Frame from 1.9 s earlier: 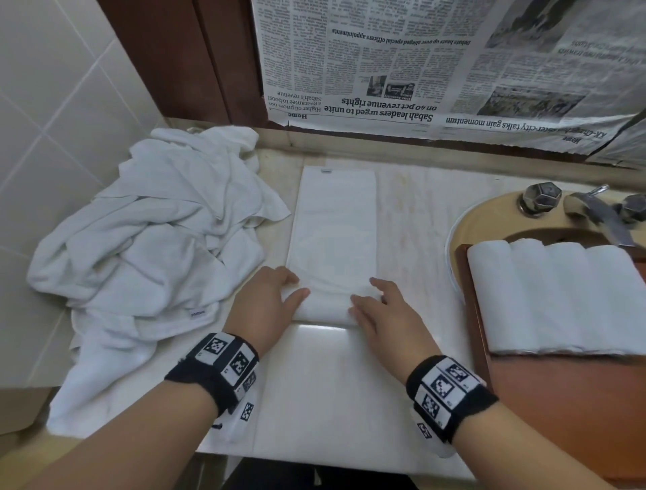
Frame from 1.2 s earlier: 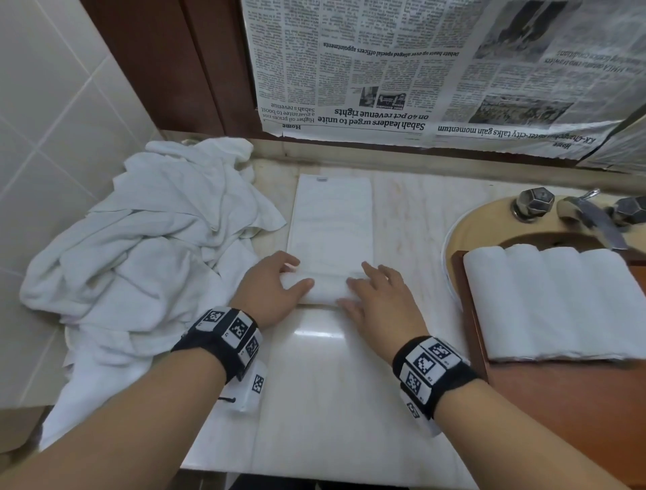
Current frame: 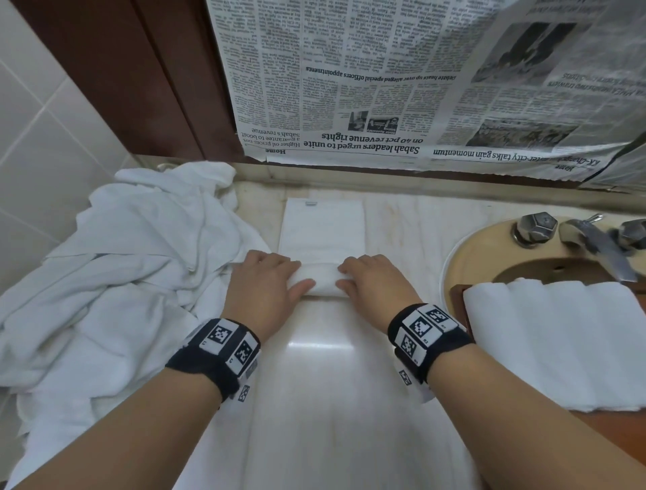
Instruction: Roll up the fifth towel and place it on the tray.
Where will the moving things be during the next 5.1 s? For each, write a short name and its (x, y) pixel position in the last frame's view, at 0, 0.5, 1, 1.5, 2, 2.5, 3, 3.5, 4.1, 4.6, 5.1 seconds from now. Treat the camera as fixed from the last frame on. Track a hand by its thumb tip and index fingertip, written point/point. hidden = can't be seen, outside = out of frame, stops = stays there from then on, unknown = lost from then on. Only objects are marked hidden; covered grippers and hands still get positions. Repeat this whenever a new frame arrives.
white hand towel: (320, 263) (322, 247) (324, 233) (325, 220) (325, 206) (326, 223) (328, 288) (350, 306) (607, 435) outside hidden
left hand: (310, 280)/(296, 270) (309, 247)/(293, 252) (310, 225)/(298, 227) (320, 222)/(309, 211) (327, 201)/(305, 196) (313, 239)/(303, 219) (305, 304)/(304, 282) (333, 347)/(312, 330) outside/(611, 357) outside unknown
right hand: (341, 278)/(343, 268) (335, 257)/(340, 245) (332, 243)/(343, 225) (337, 232)/(346, 207) (339, 226)/(347, 194) (346, 230)/(337, 207) (358, 298)/(348, 274) (374, 346)/(387, 316) outside/(606, 394) outside unknown

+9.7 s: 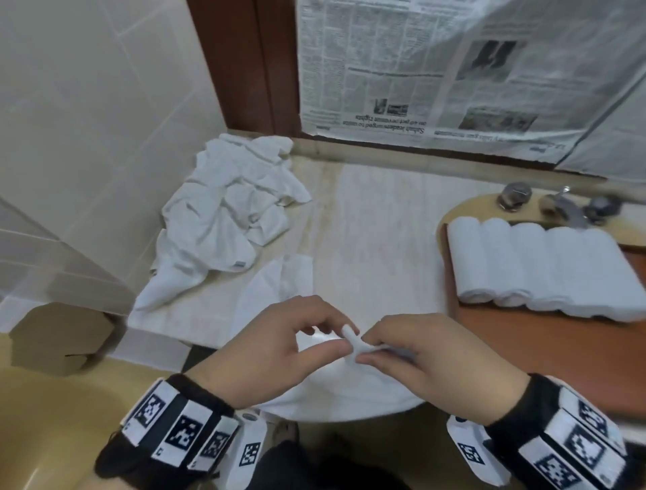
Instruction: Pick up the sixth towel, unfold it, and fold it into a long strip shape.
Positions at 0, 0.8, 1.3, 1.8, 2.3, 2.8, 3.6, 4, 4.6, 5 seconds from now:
white hand towel: (323, 374) (316, 363) (223, 307) (147, 371) (384, 378) (369, 361) (367, 269) (369, 255) (362, 244) (339, 213)
left hand: (351, 344)/(356, 334) (242, 336)/(237, 337) unknown
right hand: (361, 357)/(367, 361) (429, 366)/(431, 376) (369, 220)/(369, 227) (251, 392)/(270, 397) (508, 347)/(507, 351) (458, 355)/(464, 362) (444, 166)/(458, 180) (425, 172)/(440, 177) (434, 169)/(437, 171) (367, 147)/(365, 154)

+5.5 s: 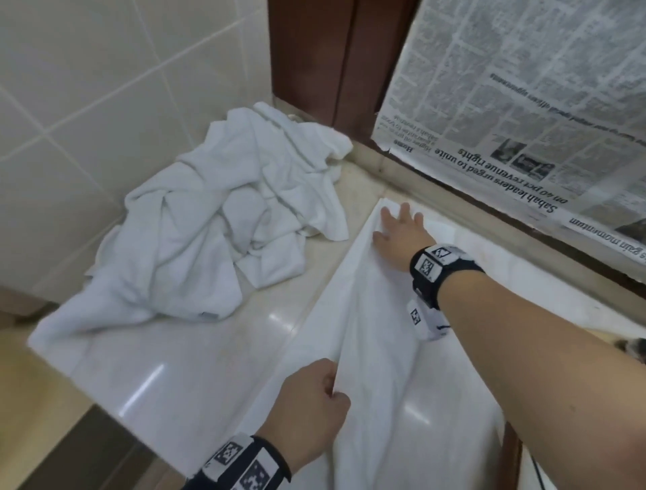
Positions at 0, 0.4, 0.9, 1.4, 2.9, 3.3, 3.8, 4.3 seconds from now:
white hand towel: (358, 338) (335, 383) (327, 373) (342, 353) (350, 361) (354, 358) (349, 354) (350, 361)
left hand: (336, 393)/(331, 399) outside outside (293, 437)/(281, 392) (354, 472)/(301, 365) outside/(279, 378) outside/(251, 470) outside
right hand: (379, 233)/(385, 210) (379, 233)/(386, 210) (383, 238)/(395, 222) (396, 217)/(403, 214) (348, 301)/(369, 238) (351, 321)/(363, 252) outside/(299, 471) outside

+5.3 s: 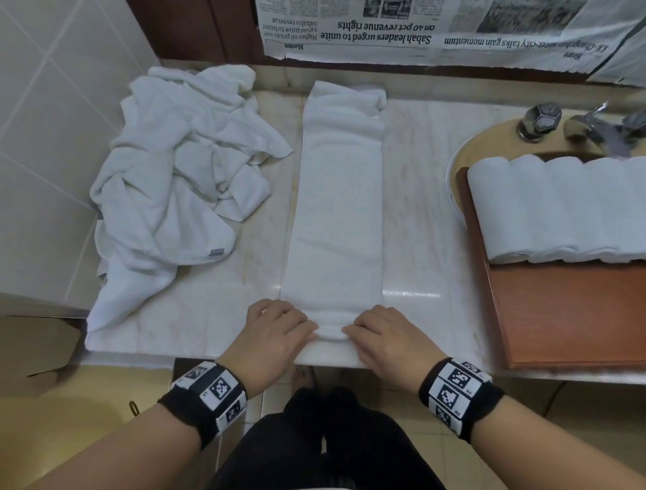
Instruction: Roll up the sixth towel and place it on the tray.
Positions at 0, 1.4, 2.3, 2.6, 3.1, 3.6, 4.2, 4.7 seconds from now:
white hand towel: (339, 212) (340, 201) (340, 192) (342, 189) (338, 178) (338, 169) (339, 158) (338, 145)
left hand: (311, 333)/(311, 329) (316, 305)/(309, 294) (319, 279)/(309, 270) (317, 249)/(314, 254) (319, 269)/(308, 249) (318, 213)/(310, 207) (326, 210)/(317, 201) (326, 179)/(315, 185)
right hand: (358, 340)/(348, 332) (380, 318)/(364, 302) (375, 284)/(363, 276) (360, 258)/(357, 252) (372, 265)/(359, 253) (369, 242)/(359, 230) (372, 223)/(362, 208) (365, 184)/(361, 175)

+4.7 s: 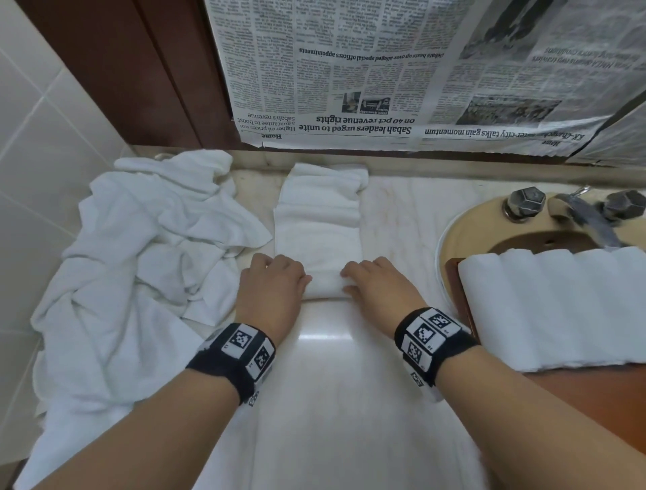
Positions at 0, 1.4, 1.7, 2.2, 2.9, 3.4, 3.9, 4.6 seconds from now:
white hand towel: (320, 240) (329, 288) (330, 280) (332, 265) (334, 244) (335, 230) (338, 220) (336, 233)
left hand: (308, 279)/(297, 284) (307, 334)/(293, 319) (308, 313)/(296, 298) (318, 285)/(301, 282) (319, 248)/(298, 239) (318, 231)/(309, 221) (329, 232)/(313, 215) (313, 218)/(303, 216)
right hand: (351, 283)/(346, 270) (349, 353)/(355, 331) (356, 314)/(358, 297) (356, 306)/(360, 287) (354, 273)/(361, 258) (356, 245)/(362, 235) (356, 232)/(363, 218) (353, 249)/(361, 225)

